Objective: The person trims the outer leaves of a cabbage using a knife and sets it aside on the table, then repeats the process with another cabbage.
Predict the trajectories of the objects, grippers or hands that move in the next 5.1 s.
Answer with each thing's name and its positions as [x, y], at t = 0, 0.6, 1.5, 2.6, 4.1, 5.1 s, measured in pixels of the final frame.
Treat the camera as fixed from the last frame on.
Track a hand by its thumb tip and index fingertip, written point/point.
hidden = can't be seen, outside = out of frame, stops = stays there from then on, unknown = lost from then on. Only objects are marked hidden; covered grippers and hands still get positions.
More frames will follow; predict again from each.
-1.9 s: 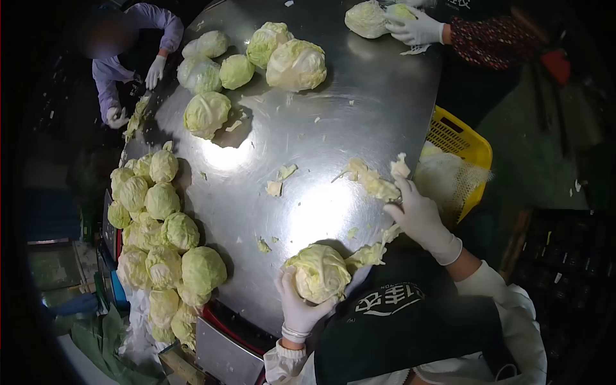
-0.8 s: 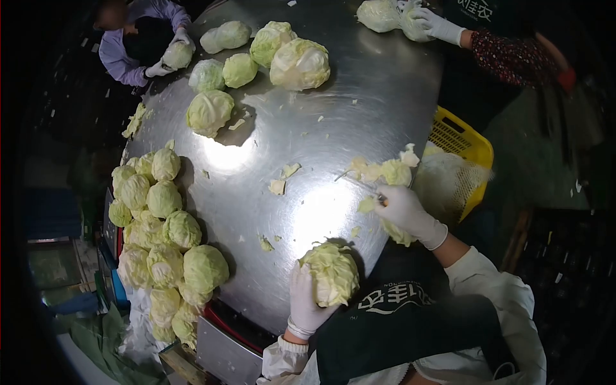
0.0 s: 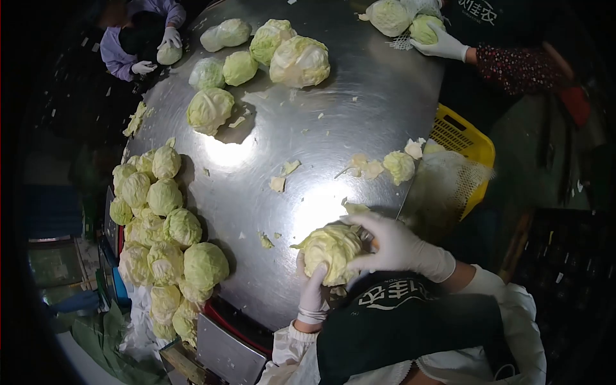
curved knife with wooden handle: [347, 217] [330, 249] [358, 227] [333, 254] [381, 208] [391, 201]
pale yellow-green cabbage: [332, 253] [338, 249] [334, 247] [319, 243] [151, 301] [167, 292]
round light green cabbage: [425, 30] [425, 30] [425, 30] [425, 30] [425, 30] [297, 183]
left hand: [324, 265]/[315, 245] [347, 253]/[320, 240] [311, 251]/[330, 238] [344, 255]/[332, 228] [140, 312]/[144, 306] [277, 188]/[289, 171]
right hand: [352, 261]/[348, 218] [360, 258]/[349, 222] [364, 234]/[365, 228] [351, 266]/[345, 224] [393, 227]/[392, 211] [399, 227]/[400, 225]

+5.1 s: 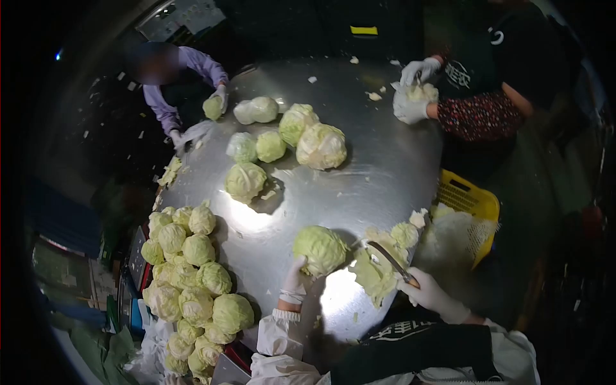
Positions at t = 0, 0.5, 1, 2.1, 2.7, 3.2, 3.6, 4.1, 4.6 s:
curved knife with wooden handle: [395, 264] [387, 273] [384, 287] [394, 273] [365, 280] [369, 278] [361, 288] [357, 283] [439, 221]
round light green cabbage: [320, 250] [374, 300] [365, 299] [355, 300] [340, 301] [330, 306] [355, 298] [357, 294] [347, 304]
bunch of loose cabbage leaves: [383, 262] [383, 262] [383, 262] [383, 262] [383, 262] [383, 262] [383, 262] [383, 262] [413, 231]
left hand: [304, 254]/[313, 241] [378, 323]/[350, 279] [373, 318]/[345, 288] [347, 317]/[330, 285] [332, 309]/[321, 290] [316, 311]/[337, 289] [366, 310]/[334, 286] [376, 303]/[344, 287] [356, 320]/[324, 296]
right hand: [401, 283]/[403, 282] [389, 306]/[385, 277] [398, 306]/[392, 285] [409, 286]/[406, 275] [372, 300]/[365, 288] [378, 299]/[367, 284] [388, 299]/[382, 278] [384, 290]/[374, 270] [434, 234]/[437, 222]

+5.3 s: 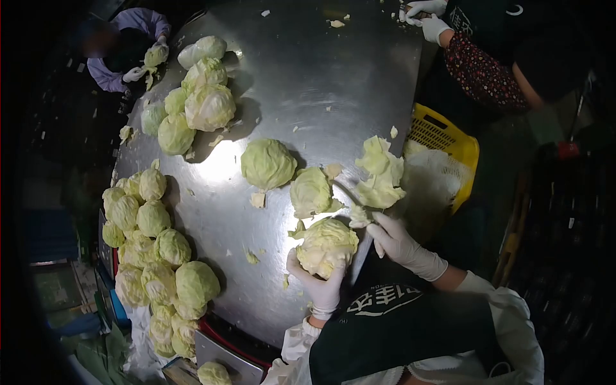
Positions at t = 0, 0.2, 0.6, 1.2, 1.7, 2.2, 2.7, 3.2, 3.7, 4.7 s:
curved knife with wooden handle: [379, 214] [364, 232] [352, 230] [361, 227] [320, 244] [371, 211] [372, 197] [385, 196] [397, 195] [385, 199]
round light green cabbage: [327, 247] [336, 248] [340, 247] [326, 252] [328, 255] [315, 253] [306, 252] [336, 251] [298, 248] [152, 320]
left hand: [347, 259]/[298, 247] [356, 265]/[305, 248] [365, 264]/[316, 243] [344, 272]/[305, 244] [349, 275]/[319, 250] [339, 275]/[291, 249] [330, 273]/[287, 249] [343, 286]/[302, 244] [258, 265]/[286, 241] [133, 333]/[135, 325]
right hand: [365, 226]/[359, 219] [355, 249]/[359, 225] [372, 238]/[370, 225] [373, 237]/[373, 227] [341, 278]/[337, 241] [377, 238]/[382, 219] [375, 223]/[379, 215] [344, 275]/[334, 232] [393, 217]/[398, 185] [396, 221]/[391, 208]

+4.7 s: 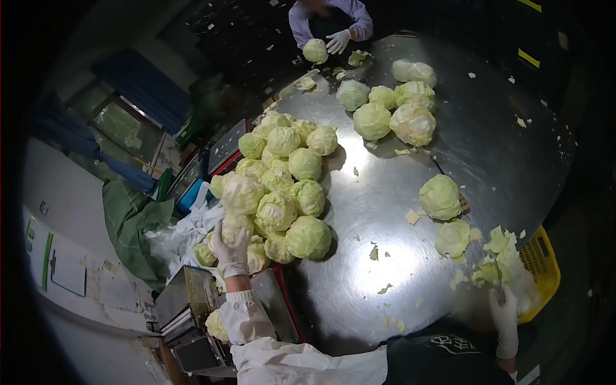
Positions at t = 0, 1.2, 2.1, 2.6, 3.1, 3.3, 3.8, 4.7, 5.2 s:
curved knife with wooden handle: [499, 274] [456, 268] [450, 256] [442, 268] [444, 266] [471, 247] [428, 284] [460, 281] [495, 282]
large whitish cabbage: [243, 193] [324, 200] [421, 276] [419, 274] [421, 273] [422, 273] [428, 278] [424, 299] [422, 269]
left hand: [217, 222]/[221, 219] [304, 215]/[300, 195] [423, 287]/[402, 262] [422, 285]/[401, 260] [422, 283]/[400, 258] [421, 284]/[400, 258] [429, 294]/[407, 260] [417, 328]/[415, 271] [386, 264]/[418, 257]
right hand: [495, 295]/[497, 284] [466, 290]/[468, 271] [452, 288]/[456, 264] [447, 290]/[450, 266] [452, 283]/[454, 264] [475, 274]/[471, 260] [446, 294]/[451, 290] [460, 298]/[459, 290] [487, 284]/[477, 280]

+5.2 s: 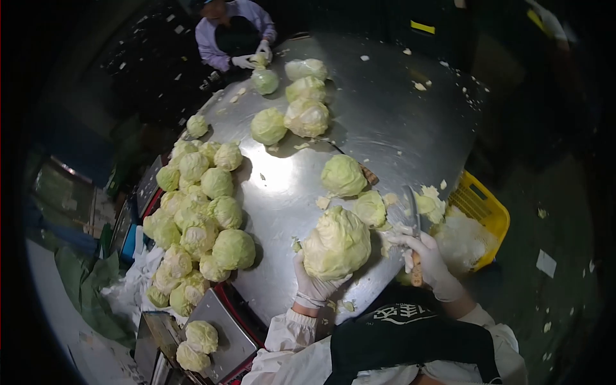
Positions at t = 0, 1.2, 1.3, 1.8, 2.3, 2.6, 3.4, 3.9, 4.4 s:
curved knife with wooden handle: [416, 234] [380, 260] [380, 259] [388, 267] [408, 273] [401, 267] [388, 262] [390, 256] [386, 251]
large whitish cabbage: [337, 244] [152, 286] [154, 283] hidden hidden hidden [165, 283] stops
round green cabbage: [344, 176] [344, 176] [344, 176] [344, 176] [331, 180] [332, 224] [354, 256] [360, 255] [350, 273]
left hand: [299, 249]/[330, 234] [155, 274]/[136, 287] [162, 275]/[141, 281] [276, 197]/[247, 167] [345, 193]/[319, 167] [333, 225]/[319, 216] [358, 260]/[339, 242] [371, 262]/[346, 239] [357, 289]/[332, 260]
right hand: [406, 238]/[395, 238] [395, 287]/[385, 285] [394, 285]/[385, 281] [396, 288]/[396, 288] [411, 286]/[417, 278] [409, 284]/[412, 266] [395, 276]/[395, 262] [396, 270]/[401, 265] [402, 268]/[406, 265]

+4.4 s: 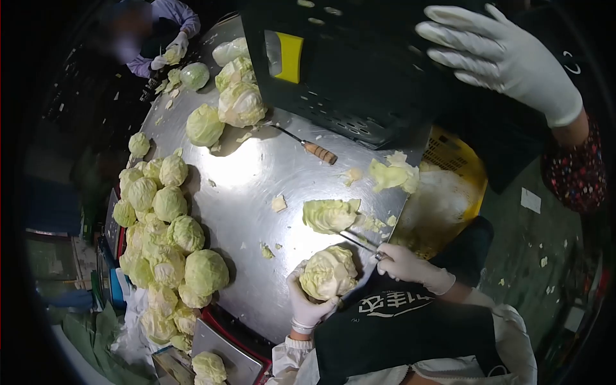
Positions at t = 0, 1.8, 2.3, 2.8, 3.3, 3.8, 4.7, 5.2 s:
curved knife with wooden handle: [362, 243] [350, 265] [355, 251] [350, 263] [348, 252] [358, 248] [378, 228] [378, 231]
round green cabbage: [328, 273] [329, 278] [340, 268] [346, 266] [345, 287] [348, 284] [346, 273] [336, 269]
left hand: [339, 295]/[305, 266] [328, 283]/[308, 270] [349, 281]/[315, 269] [359, 279]/[320, 259] [357, 304]/[316, 271] [360, 304]/[322, 275] [336, 313]/[318, 258] [321, 294]/[309, 249]
right hand: [385, 259]/[388, 253] [297, 4]/outside [360, 267]/[354, 246] [374, 277]/[368, 249] [362, 269]/[352, 266] [367, 265]/[363, 256] [375, 272]/[362, 242] [373, 276]/[359, 245]

